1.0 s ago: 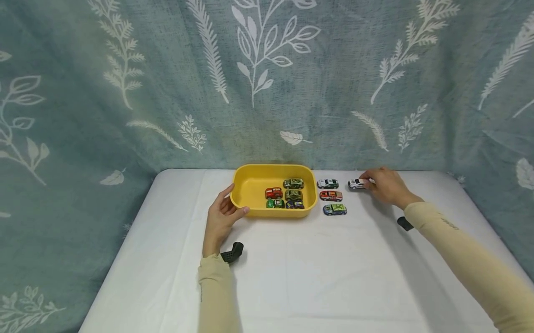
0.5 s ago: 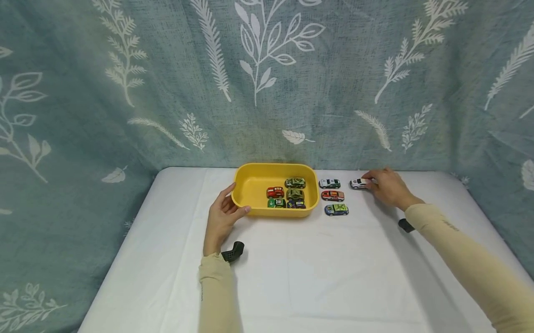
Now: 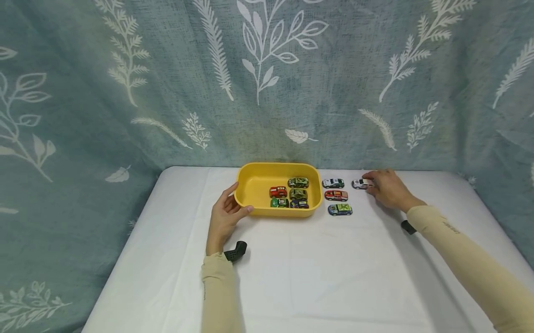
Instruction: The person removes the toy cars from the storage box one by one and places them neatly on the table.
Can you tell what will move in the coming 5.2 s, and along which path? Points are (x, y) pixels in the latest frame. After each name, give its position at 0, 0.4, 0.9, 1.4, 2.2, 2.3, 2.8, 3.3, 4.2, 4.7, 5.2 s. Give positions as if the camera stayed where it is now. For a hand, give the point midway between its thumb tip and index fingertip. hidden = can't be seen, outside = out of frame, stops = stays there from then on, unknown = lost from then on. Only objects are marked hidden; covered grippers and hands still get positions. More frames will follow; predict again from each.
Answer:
red toy car: (278, 191) (278, 191) (278, 191) (278, 191) (278, 191) (278, 191) (278, 190) (277, 191) (277, 176) (313, 171) (349, 176)
right hand: (367, 182) (367, 181) (364, 175) (308, 170) (283, 184) (283, 184) (285, 189) (284, 190) (284, 175) (318, 172) (354, 176)

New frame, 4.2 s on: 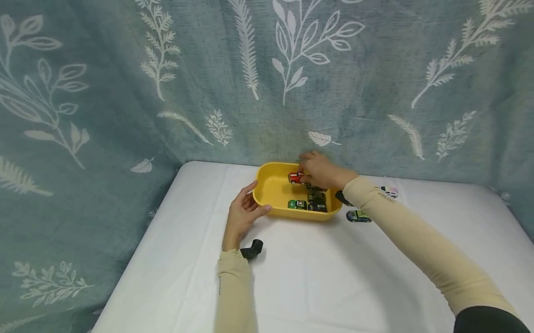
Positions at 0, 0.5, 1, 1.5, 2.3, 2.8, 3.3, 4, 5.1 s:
red toy car: (297, 178) (335, 175) (373, 183) (407, 193) (390, 204) stops
right hand: (304, 177) (340, 176) (377, 183) (409, 193) (396, 202) (393, 201) (380, 193) (309, 186) (304, 202)

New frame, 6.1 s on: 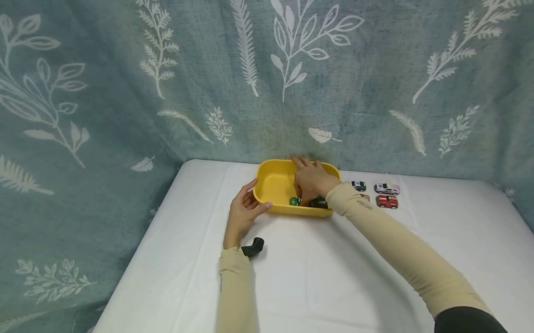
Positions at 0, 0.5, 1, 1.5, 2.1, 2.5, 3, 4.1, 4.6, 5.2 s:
bright green toy car: (296, 201) (296, 200) (295, 192) (306, 181) (376, 183) (405, 205) (404, 220) (396, 217) stops
right hand: (306, 202) (305, 202) (301, 193) (311, 182) (376, 189) (405, 209) (405, 222) (398, 216) (397, 216) (371, 185)

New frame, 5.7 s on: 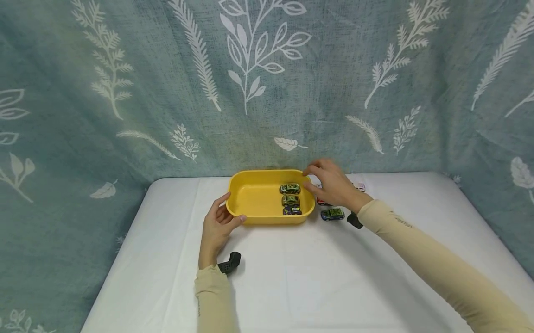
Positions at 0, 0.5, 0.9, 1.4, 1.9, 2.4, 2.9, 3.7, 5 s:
green camouflage toy car: (290, 189) (290, 189) (290, 189) (288, 189) (288, 189) (289, 180) (317, 167) (378, 181) (380, 187)
right hand: (308, 181) (301, 182) (300, 182) (295, 186) (296, 188) (297, 179) (327, 166) (386, 180) (386, 185)

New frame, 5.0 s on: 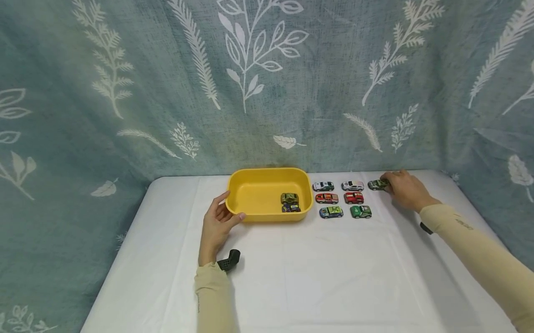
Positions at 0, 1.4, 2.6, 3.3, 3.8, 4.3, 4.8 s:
olive green toy car: (290, 198) (290, 198) (288, 198) (289, 194) (291, 185) (323, 173) (364, 176)
right hand: (385, 183) (308, 184) (293, 196) (295, 190) (298, 183) (331, 173) (369, 175)

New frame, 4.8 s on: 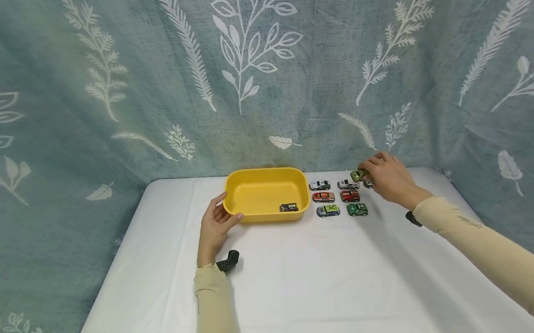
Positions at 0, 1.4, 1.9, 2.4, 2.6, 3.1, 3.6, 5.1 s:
olive green toy car: (360, 175) (377, 195) stops
dark blue toy car: (289, 207) (289, 207) (289, 207) (289, 207) (289, 207) (287, 208) (287, 208) (322, 179)
right hand: (365, 174) (381, 192) (378, 190) (318, 189) (300, 195) (292, 203) (293, 206) (327, 178)

